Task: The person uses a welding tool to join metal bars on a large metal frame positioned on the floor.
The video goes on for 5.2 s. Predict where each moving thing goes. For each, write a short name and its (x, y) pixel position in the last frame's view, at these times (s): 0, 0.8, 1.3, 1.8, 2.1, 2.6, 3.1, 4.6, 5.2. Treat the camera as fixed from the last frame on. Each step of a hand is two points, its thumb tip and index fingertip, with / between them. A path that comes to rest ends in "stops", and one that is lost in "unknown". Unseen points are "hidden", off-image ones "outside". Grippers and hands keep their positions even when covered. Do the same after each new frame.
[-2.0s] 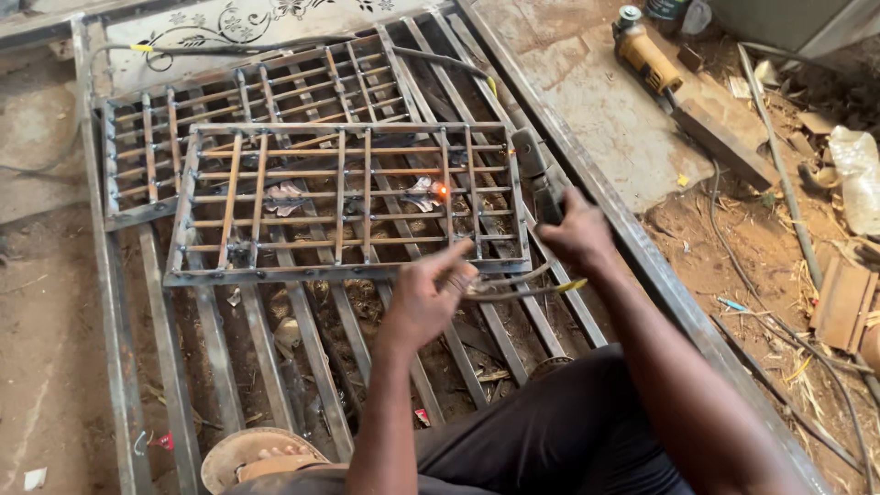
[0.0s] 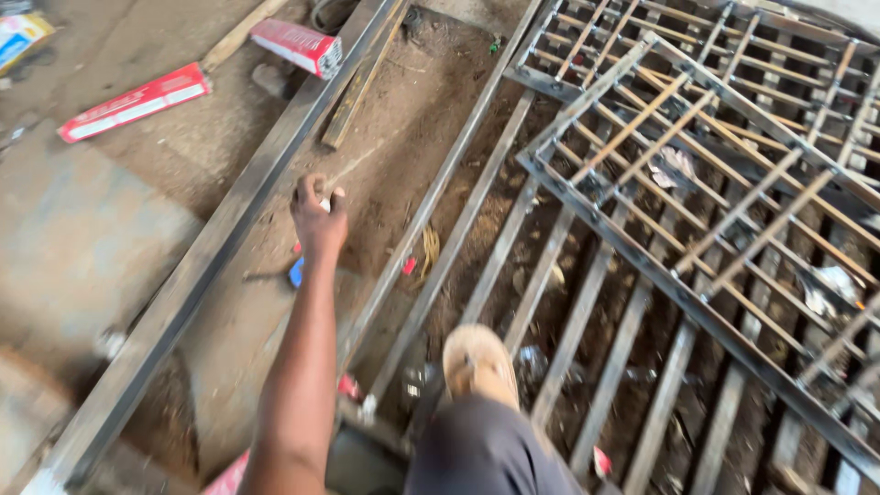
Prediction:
open red box of welding rods: (296, 47) (272, 13) (385, 206) (376, 201) stops
thin grey welding rod: hidden hidden hidden hidden hidden outside (827, 391) (741, 296) outside
left hand: (341, 192)/(319, 174) (276, 88)/(271, 70) (426, 246)/(418, 209) (444, 244)/(436, 239) (459, 248)/(451, 242) outside (754, 370)/(756, 350) (766, 297)/(793, 296) (677, 324)/(672, 325)

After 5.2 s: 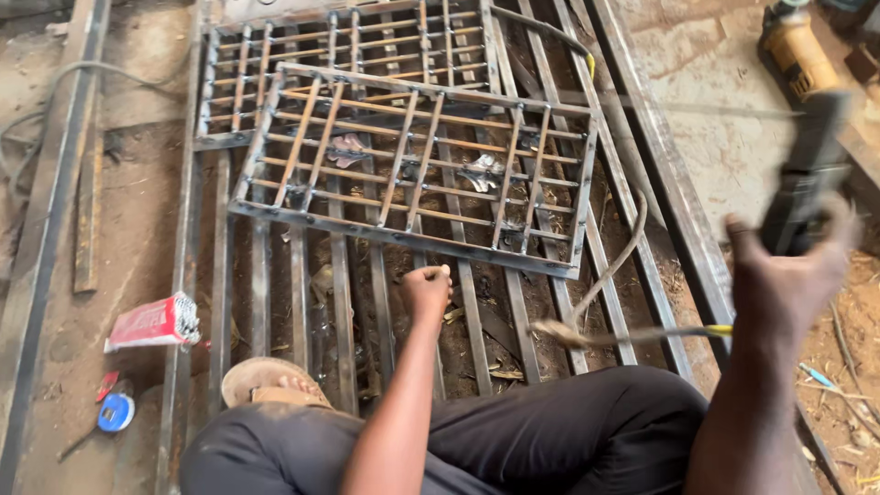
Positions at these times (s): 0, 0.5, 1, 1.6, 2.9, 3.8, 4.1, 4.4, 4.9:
welding electrode holder: (803, 179) (840, 246) (660, 220) (455, 240) (578, 276) (581, 279) (586, 277) (571, 271) (574, 270)
thin grey welding rod: (694, 109) hidden hidden (462, 168) (580, 183) (583, 177) (583, 173) (578, 159) (579, 177)
left hand: (445, 269)/(445, 272) (466, 246)/(466, 256) (447, 264)/(456, 243) (450, 299)/(455, 264) (509, 322)/(514, 283) (521, 337)/(520, 284) (511, 321)/(500, 276) (511, 322)/(502, 278) (525, 331)/(513, 279)
right hand: (727, 221)/(792, 201) (819, 215)/(871, 218) (588, 262)/(654, 232) (458, 279)/(486, 238) (543, 258)/(569, 257) (569, 253)/(574, 259) (556, 258)/(575, 254) (528, 264)/(562, 251) (540, 258)/(566, 255)

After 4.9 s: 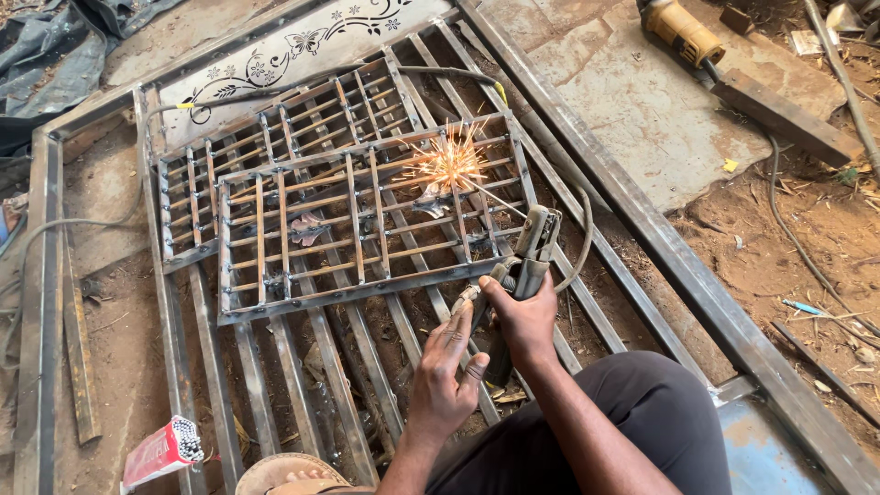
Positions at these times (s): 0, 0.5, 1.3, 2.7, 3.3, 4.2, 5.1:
thin grey welding rod: (495, 198) (498, 199) (498, 197) (505, 193) (511, 197) (515, 198) (508, 196)
right hand: (484, 280)/(510, 270) (488, 280)/(514, 269) (497, 275)/(518, 269) (500, 272)/(520, 269) (500, 272)/(517, 271) (506, 268)/(523, 267) (504, 264)/(518, 263)

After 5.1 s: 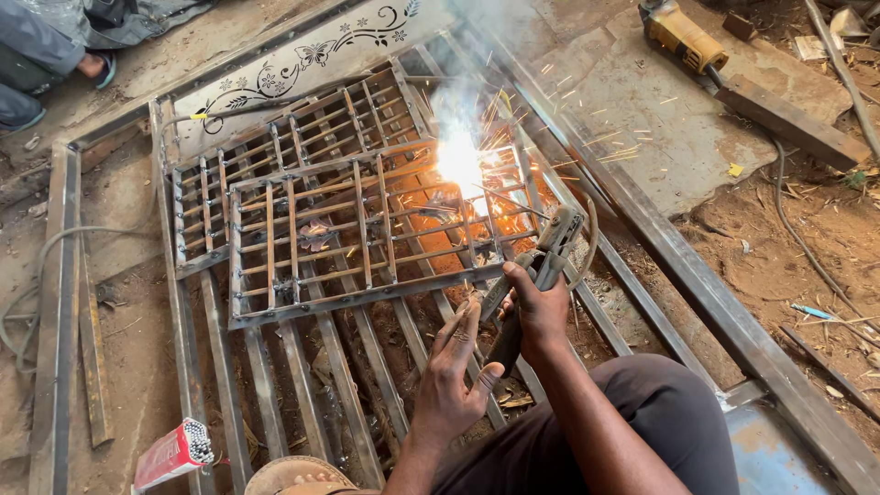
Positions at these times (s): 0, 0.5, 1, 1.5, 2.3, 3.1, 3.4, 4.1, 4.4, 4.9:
thin grey welding rod: (513, 199) (515, 201) (530, 175) (544, 188) (534, 198) stops
left hand: (503, 363)/(471, 304) (506, 363)/(471, 303) (504, 363)/(473, 303) (514, 368)/(475, 300) (512, 371)/(476, 301) (515, 373)/(479, 304) (519, 373)/(480, 303) (510, 374)/(478, 308) (514, 373)/(479, 307) (518, 374)/(482, 306)
right hand: (509, 266)/(523, 266) (510, 266)/(525, 266) (518, 270)/(539, 262) (518, 266)/(536, 264) (522, 261)/(541, 260) (524, 260)/(539, 261) (527, 259)/(540, 259) stops

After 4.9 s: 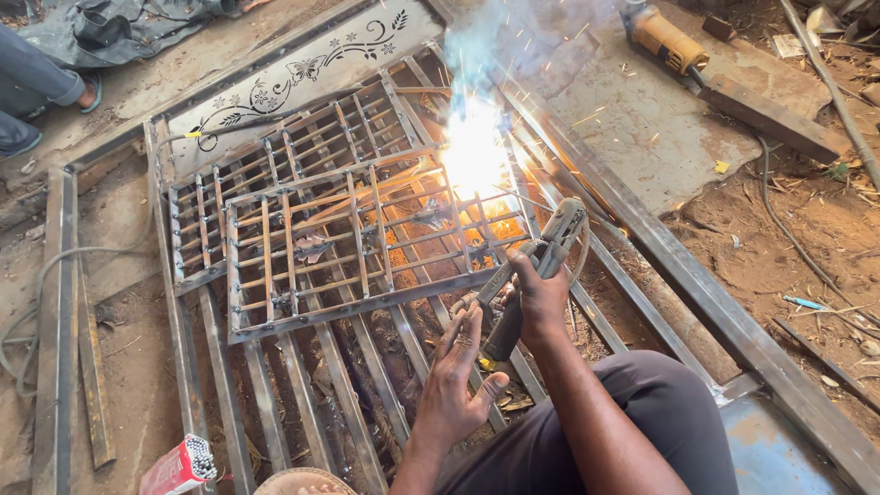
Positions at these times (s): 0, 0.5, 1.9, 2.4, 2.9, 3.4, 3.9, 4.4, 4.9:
welding electrode holder: (538, 272) (538, 271) (401, 269) stops
thin grey welding rod: (523, 195) (523, 196) (399, 196) (398, 206) (394, 209) (397, 207) (396, 207) (393, 208) (388, 195)
left hand: (511, 375)/(472, 310) (511, 374)/(473, 309) (438, 308)/(429, 295) (450, 312)/(432, 296) (450, 311)/(433, 295) (447, 302)/(432, 291) (444, 299)/(431, 297) (450, 308)/(433, 291) (447, 319)/(439, 296)
right hand: (514, 255)/(526, 256) (513, 256)/(528, 255) (408, 296)/(418, 248) stops

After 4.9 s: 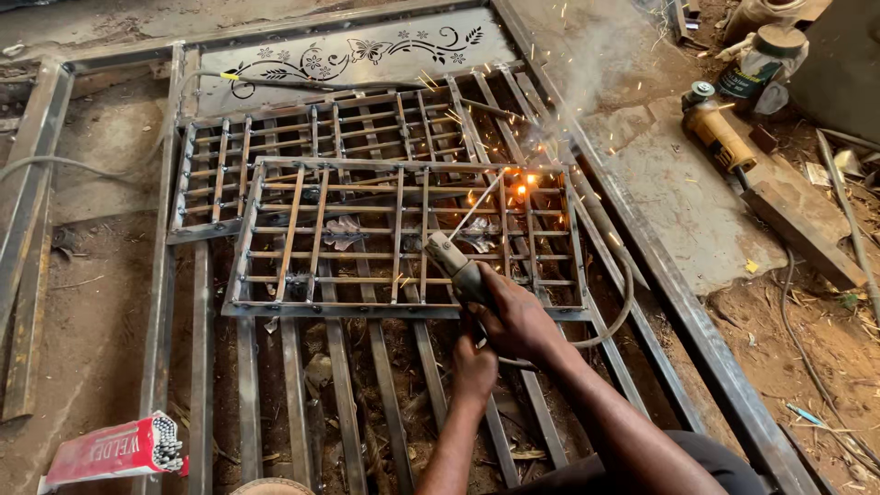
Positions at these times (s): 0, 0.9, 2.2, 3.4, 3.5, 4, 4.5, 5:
welding electrode holder: (463, 275) (462, 281) (464, 283) (473, 329) (478, 344) (499, 354) (493, 352) (501, 375)
thin grey welding rod: (476, 206) (467, 224) (466, 226) (412, 240) (418, 260) (461, 268) (453, 269) (456, 292)
left hand: (492, 341)/(481, 316) (493, 347)/(472, 329) (495, 342)/(470, 325) (464, 366)/(443, 319) (465, 385)/(448, 335) (465, 398)/(460, 374) (461, 396)/(454, 368) (472, 422)/(464, 404)
right hand: (474, 308)/(487, 262) (471, 312)/(483, 267) (472, 310)/(483, 266) (475, 329)/(468, 308) (473, 345)/(472, 323) (468, 360)/(489, 342) (458, 361)/(480, 344) (468, 389)/(487, 370)

